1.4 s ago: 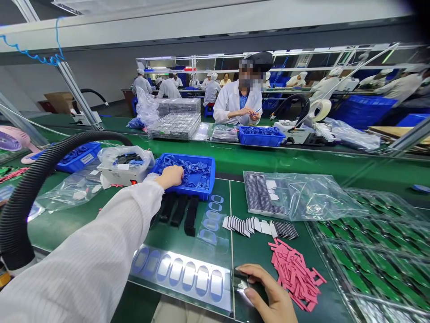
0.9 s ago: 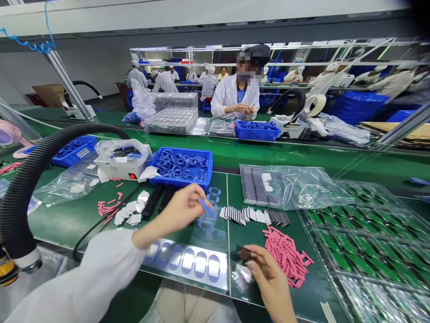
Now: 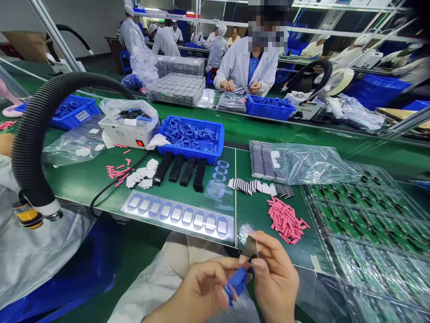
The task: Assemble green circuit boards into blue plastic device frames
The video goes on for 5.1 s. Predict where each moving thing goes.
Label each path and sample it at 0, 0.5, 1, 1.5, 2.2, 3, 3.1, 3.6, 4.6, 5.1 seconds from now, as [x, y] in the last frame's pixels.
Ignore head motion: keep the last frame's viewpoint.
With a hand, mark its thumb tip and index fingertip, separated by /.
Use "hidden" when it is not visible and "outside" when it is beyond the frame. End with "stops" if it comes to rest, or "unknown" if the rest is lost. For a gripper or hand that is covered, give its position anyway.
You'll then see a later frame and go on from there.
blue plastic device frame: [236, 284] [219, 275] [219, 270] [204, 257] [207, 261] [216, 280] [217, 284] [214, 278] hidden hidden
dark glass LCD screen: [249, 247] [221, 276] [219, 270] [204, 258] [207, 261] [216, 280] [217, 284] [214, 278] hidden hidden
white backlight panel: [259, 187] [259, 187] [259, 187] [259, 187] [264, 187] [245, 216] [241, 223] [219, 255] [202, 271] [85, 236]
left hand: [230, 296]/[238, 303] [205, 267]/[223, 258] [204, 259]/[221, 249] [198, 257]/[209, 245] [200, 260]/[212, 250] unknown
right hand: [255, 255]/[249, 237] [233, 293]/[225, 262] [228, 277]/[223, 254] [260, 198]/[259, 189] [262, 187]/[261, 179] [229, 267]/[209, 249] [225, 268]/[207, 255] [234, 264]/[228, 267] [209, 269]/[189, 264] [86, 236]/[82, 239]

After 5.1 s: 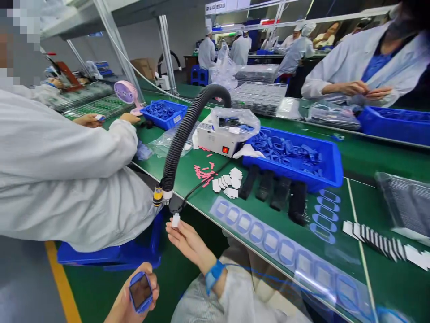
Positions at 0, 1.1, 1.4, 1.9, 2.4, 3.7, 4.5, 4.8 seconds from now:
blue plastic device frame: hidden [160, 220] [191, 249] outside outside outside outside outside
dark glass LCD screen: hidden [160, 220] [191, 249] outside outside hidden hidden hidden
white backlight panel: [175, 220] [171, 233] [230, 271] outside outside outside outside outside
right hand: [177, 221]/[172, 221] [172, 231]/[167, 231] [237, 279]/[220, 259] outside outside outside outside outside

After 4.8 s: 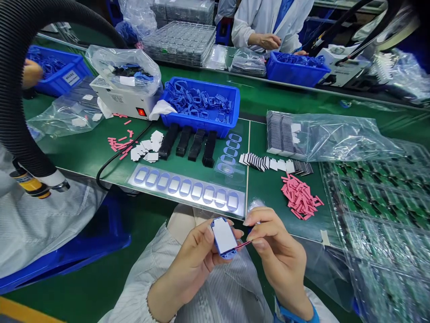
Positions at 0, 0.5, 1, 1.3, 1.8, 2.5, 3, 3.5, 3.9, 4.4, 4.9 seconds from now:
blue plastic device frame: [224, 239] [225, 237] [222, 234] [221, 232] [221, 233] [204, 216] [199, 239] [194, 260] [193, 259] [203, 234] [194, 230]
dark glass LCD screen: hidden hidden hidden hidden hidden hidden hidden hidden hidden [203, 234] [194, 230]
pink connector strip: [243, 244] [235, 249] [233, 242] [234, 237] hidden hidden hidden hidden hidden hidden hidden
blue-rimmed clear lens cover: [225, 168] [225, 168] [225, 168] [225, 168] [225, 168] [225, 168] [225, 168] [225, 168] [225, 168] [226, 176] [243, 189]
left hand: [214, 224]/[230, 223] [215, 227]/[229, 224] [214, 230]/[227, 216] [214, 236]/[223, 215] [220, 251]/[235, 233] [208, 210]/[210, 203] unknown
right hand: [254, 237]/[247, 242] [248, 241]/[241, 243] [236, 253]/[237, 229] [225, 249]/[231, 221] [227, 240]/[224, 226] [242, 240]/[236, 222] [225, 206]/[222, 191] [216, 206]/[213, 190] [214, 210]/[211, 196] [226, 183]/[223, 173] [239, 197]/[221, 183]

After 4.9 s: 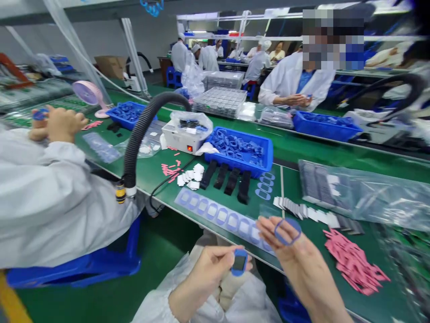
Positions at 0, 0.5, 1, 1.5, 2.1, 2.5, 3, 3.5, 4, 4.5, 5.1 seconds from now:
blue plastic device frame: [239, 262] [103, 271] [136, 224] [136, 217] [223, 243] [248, 248] [245, 243] [244, 245] [253, 247] [254, 244] [257, 259]
dark glass LCD screen: [239, 262] [103, 271] [136, 224] [136, 217] [223, 243] [248, 247] [245, 243] hidden hidden hidden hidden
blue-rimmed clear lens cover: [288, 231] [131, 213] [142, 220] [148, 233] [257, 249] [288, 258] [277, 258] [257, 248] [261, 245] [259, 243] hidden
left hand: [229, 254]/[239, 251] [104, 267]/[103, 255] [133, 223]/[138, 218] [134, 217]/[139, 210] [214, 231]/[227, 230] [236, 233]/[253, 234] [237, 233]/[250, 230] [242, 250]/[243, 237] [249, 261]/[256, 240] [248, 249]/[262, 240] [261, 262]/[264, 257]
right hand: [289, 237]/[267, 220] [134, 209]/[126, 211] [142, 214]/[137, 214] [153, 228]/[145, 234] [267, 248]/[243, 244] [300, 259]/[276, 252] [268, 271]/[272, 248] [249, 261]/[258, 235] [255, 258]/[264, 237] [254, 257]/[262, 236] [261, 262]/[256, 258]

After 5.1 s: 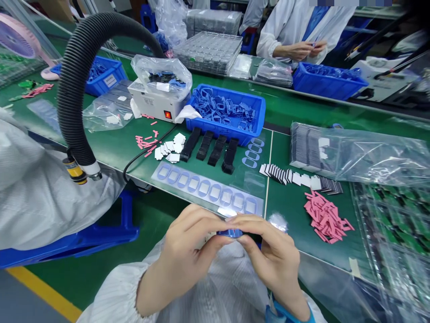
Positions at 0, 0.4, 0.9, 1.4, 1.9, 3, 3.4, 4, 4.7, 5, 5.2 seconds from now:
blue plastic device frame: [230, 233] [229, 229] [230, 230] [232, 238] [227, 230] [237, 241] [238, 236] [255, 268] [236, 255] [233, 253] [238, 257]
white backlight panel: hidden hidden hidden hidden hidden [235, 236] [239, 235] [255, 268] [236, 253] [233, 252] [239, 256]
pink connector strip: hidden hidden hidden hidden hidden hidden hidden [255, 283] [237, 268] [234, 266] [239, 270]
green circuit board: hidden hidden hidden hidden hidden hidden hidden hidden hidden [393, 213] [404, 208]
left hand: [233, 237]/[237, 231] [224, 227]/[233, 229] [222, 231]/[230, 231] [227, 238]/[229, 235] [221, 230]/[224, 233] [230, 242]/[233, 233] [237, 255]/[224, 210] [250, 251]/[258, 249] [231, 243]/[235, 235] [229, 242]/[234, 234] [234, 245]/[238, 240]
right hand: [236, 233]/[230, 232] [232, 230]/[230, 227] [230, 231]/[236, 220] [237, 237]/[236, 234] [236, 231]/[232, 230] [244, 238]/[242, 227] [242, 236]/[241, 223] [252, 252]/[239, 246] [381, 217]/[384, 214] [387, 214]/[391, 211] [412, 210]/[400, 202]

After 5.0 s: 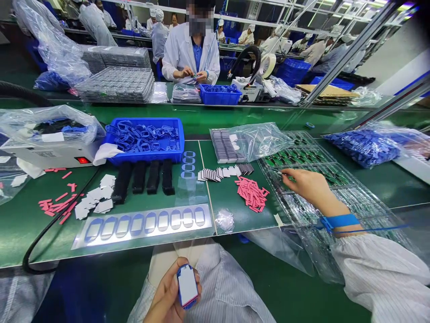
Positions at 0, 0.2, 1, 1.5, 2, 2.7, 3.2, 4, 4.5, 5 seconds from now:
blue plastic device frame: [187, 286] [189, 289] [197, 299] [185, 290] [180, 288] [172, 285] [175, 289] [185, 280] [189, 295] [191, 296]
white backlight panel: [187, 284] [189, 287] [199, 297] [187, 288] [181, 287] hidden hidden hidden hidden hidden
pink connector strip: [190, 301] [192, 304] [202, 313] [192, 303] [187, 301] hidden hidden hidden hidden hidden
green circuit board: [282, 174] [283, 170] [206, 270] [201, 258] [190, 261] [177, 283] [180, 289] [186, 285] [189, 300] hidden
left hand: [179, 277]/[187, 262] [181, 279]/[188, 268] [192, 289]/[204, 274] [176, 281]/[190, 261] [169, 284]/[183, 263] [174, 294]/[173, 267] [181, 294]/[176, 269] [182, 284]/[179, 272] [189, 302]/[182, 286] [189, 306]/[186, 286]
right hand: [280, 176]/[281, 173] [284, 170]/[280, 166] [190, 257]/[194, 250] [202, 252]/[200, 251] [203, 266]/[187, 254] [187, 292]/[171, 271] [190, 294]/[171, 275] [193, 282]/[191, 265] [198, 294]/[188, 285] [190, 298]/[189, 287]

